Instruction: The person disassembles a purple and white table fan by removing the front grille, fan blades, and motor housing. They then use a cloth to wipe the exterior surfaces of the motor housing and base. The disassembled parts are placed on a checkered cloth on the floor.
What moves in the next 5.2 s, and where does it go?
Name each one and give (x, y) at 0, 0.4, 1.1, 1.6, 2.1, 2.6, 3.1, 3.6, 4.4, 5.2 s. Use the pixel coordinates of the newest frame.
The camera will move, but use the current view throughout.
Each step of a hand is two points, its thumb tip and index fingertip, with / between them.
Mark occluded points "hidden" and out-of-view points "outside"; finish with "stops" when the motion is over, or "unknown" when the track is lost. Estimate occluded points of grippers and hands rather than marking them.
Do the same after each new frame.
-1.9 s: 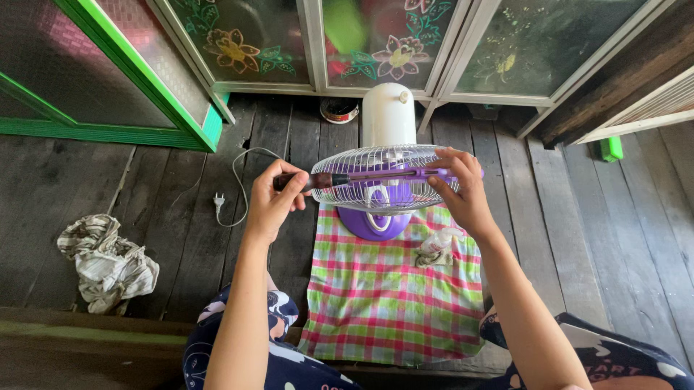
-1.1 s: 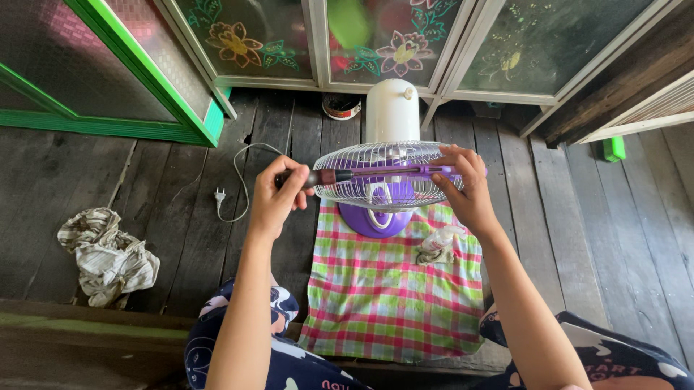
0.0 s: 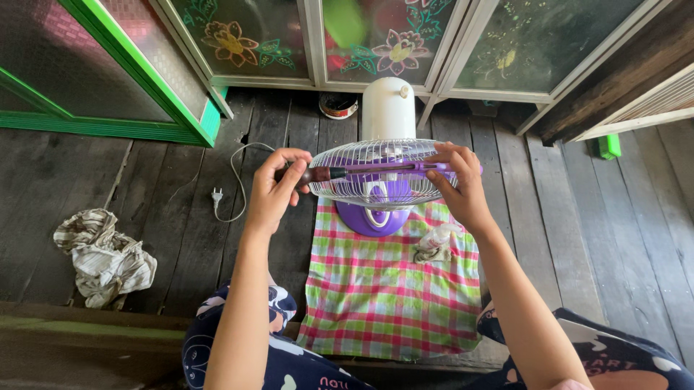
dark-handled screwdriver: (339, 172) (341, 179) (338, 190) (381, 259) (372, 277) (381, 290) stops
white wire front grille: (386, 187) (386, 187) (386, 187) (386, 187) (386, 187) (386, 187) (396, 189) (397, 191) (394, 197) (395, 198)
purple grille rim ring: (390, 168) (390, 168) (390, 168) (390, 168) (390, 168) (390, 168) (390, 168) (390, 168) (390, 168) (403, 174)
left hand: (302, 165)/(307, 163) (310, 182)/(313, 180) (315, 194)/(319, 191) (371, 259)/(367, 253) (364, 280)/(360, 274) (389, 281)/(383, 285) (437, 181)/(435, 146) (441, 176)/(444, 151) (443, 175)/(444, 154) (434, 180)/(427, 167)
right hand: (428, 174)/(431, 159) (428, 175)/(431, 161) (427, 174)/(431, 160) (430, 175)/(428, 158) (432, 185)/(437, 163) (433, 188)/(449, 166) (429, 188)/(442, 187) (427, 189)/(441, 188) (429, 192)/(441, 190) (431, 195)/(444, 193)

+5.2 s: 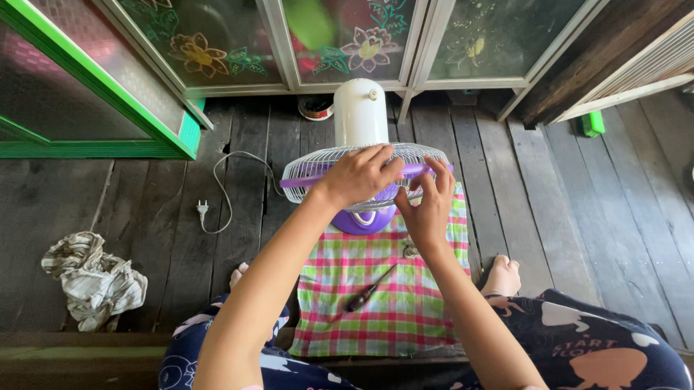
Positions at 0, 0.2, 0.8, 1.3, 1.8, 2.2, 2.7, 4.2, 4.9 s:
white wire front grille: (367, 197) (366, 197) (369, 203) (361, 253) (349, 274) stops
purple grille rim ring: (367, 174) (366, 174) (366, 170) (367, 166) (365, 166) (361, 162) (362, 161) (355, 125) (359, 127)
purple and white table fan: (363, 158) (363, 158) (360, 155) (360, 149) (361, 151) (358, 147) (360, 146) (353, 135) (356, 134)
left hand: (401, 176)/(392, 164) (402, 176)/(394, 162) (402, 167)/(393, 153) (400, 178)/(389, 150) (382, 162)/(381, 142) (381, 162)/(383, 136) (368, 168)/(367, 137) (354, 109)/(350, 87) (343, 93)/(341, 75)
right hand: (402, 190)/(414, 188) (403, 189)/(414, 188) (409, 212)/(422, 213) (393, 254)/(404, 250) (373, 302)/(383, 295) (398, 312)/(403, 305) (393, 301)/(392, 293) (362, 229)/(370, 210) (439, 122)/(455, 94)

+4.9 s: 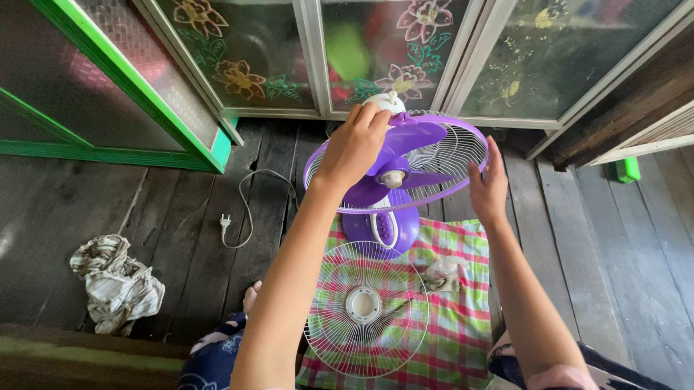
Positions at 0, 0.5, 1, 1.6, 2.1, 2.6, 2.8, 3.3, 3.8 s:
purple grille rim ring: (397, 164) (392, 167) (390, 168) (391, 167) (391, 168) (386, 172) (384, 173) (384, 175) (390, 179)
left hand: (387, 132)/(386, 116) (379, 124)/(382, 117) (375, 121)/(376, 120) (398, 133)/(387, 120) (398, 139)/(393, 120) (404, 146)/(395, 129) (398, 143)/(398, 129) (394, 141)/(398, 137) (389, 154)/(400, 141)
right hand: (472, 165)/(491, 140) (479, 157)/(484, 153) (476, 168)/(482, 163) (472, 174)/(478, 167) (472, 173)/(480, 155) (438, 142)/(444, 133) (443, 152)/(446, 141) (438, 163)/(444, 148) (442, 167)/(442, 156)

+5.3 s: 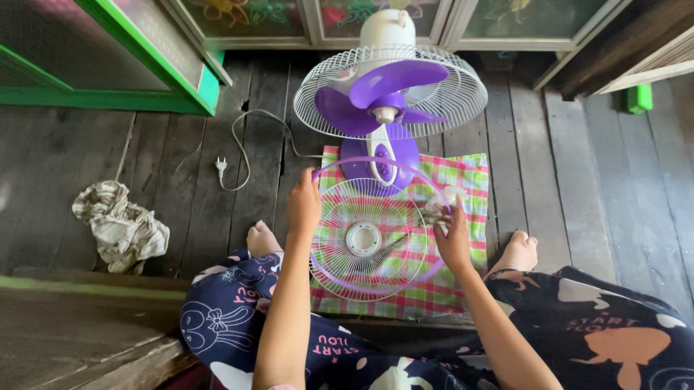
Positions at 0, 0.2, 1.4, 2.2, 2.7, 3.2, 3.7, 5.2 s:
white wire front grille: (363, 238) (363, 238) (390, 237) (553, 172) (508, 157) (493, 159) (500, 159) (500, 159)
purple grille rim ring: (377, 225) (372, 252) (393, 258) (555, 203) (504, 182) (493, 178) (491, 183) (508, 171)
purple and white table fan: (385, 103) (385, 103) (385, 103) (385, 103) (385, 103) (385, 103) (385, 103) (393, 142)
left hand: (315, 180)/(312, 171) (307, 202)/(302, 199) (328, 228)/(329, 232) (471, 169)/(462, 167) (453, 142)/(447, 146) (439, 155)/(435, 157) (398, 177)/(391, 170) (359, 197)/(357, 194)
right hand: (436, 227)/(454, 203) (421, 251)/(433, 232) (456, 243)/(456, 227) (634, 188)/(640, 171) (560, 193)/(563, 182) (550, 195)/(549, 182) (536, 194)/(555, 179) (449, 158)/(442, 142)

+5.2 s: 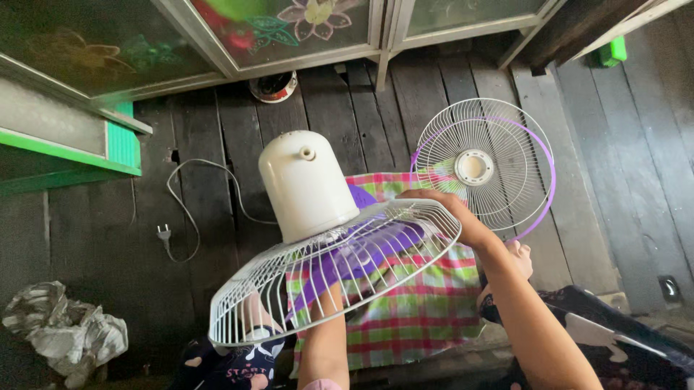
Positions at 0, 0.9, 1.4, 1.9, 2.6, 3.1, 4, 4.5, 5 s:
purple and white table fan: (331, 233) outside outside outside outside outside outside outside outside
white blade cap nut: (316, 207) (316, 207) (352, 262) (348, 258) (342, 279) (352, 250) (349, 261) (340, 282) (337, 294)
left hand: (328, 233)/(325, 229) (307, 297)/(276, 272) (325, 272)/(320, 255) (319, 275)/(317, 259) stops
right hand: (412, 220)/(400, 197) (369, 252)/(374, 247) (358, 239)/(361, 238) (361, 234)/(360, 234) (338, 265)/(362, 246) (368, 232)/(358, 233) (359, 255)/(360, 243) (356, 275)/(358, 254) (356, 285)/(346, 270)

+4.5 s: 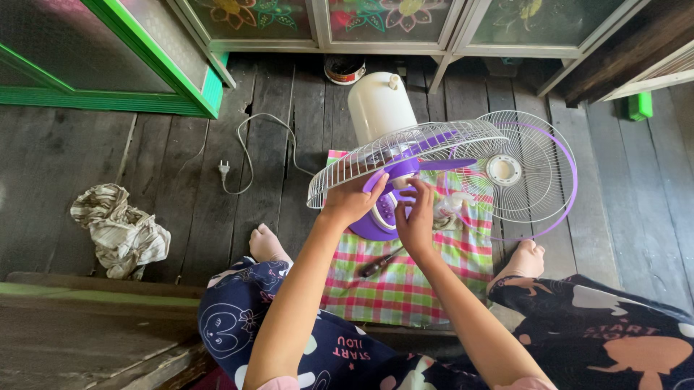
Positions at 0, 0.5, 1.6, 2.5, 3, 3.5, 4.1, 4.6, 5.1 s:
right hand: (401, 203)/(410, 180) (402, 207)/(402, 185) (394, 204)/(402, 180) (394, 207)/(411, 179) (394, 202)/(411, 177) (410, 195)/(413, 182) (397, 201)/(416, 181) (407, 186)/(412, 182) (402, 201)/(414, 178)

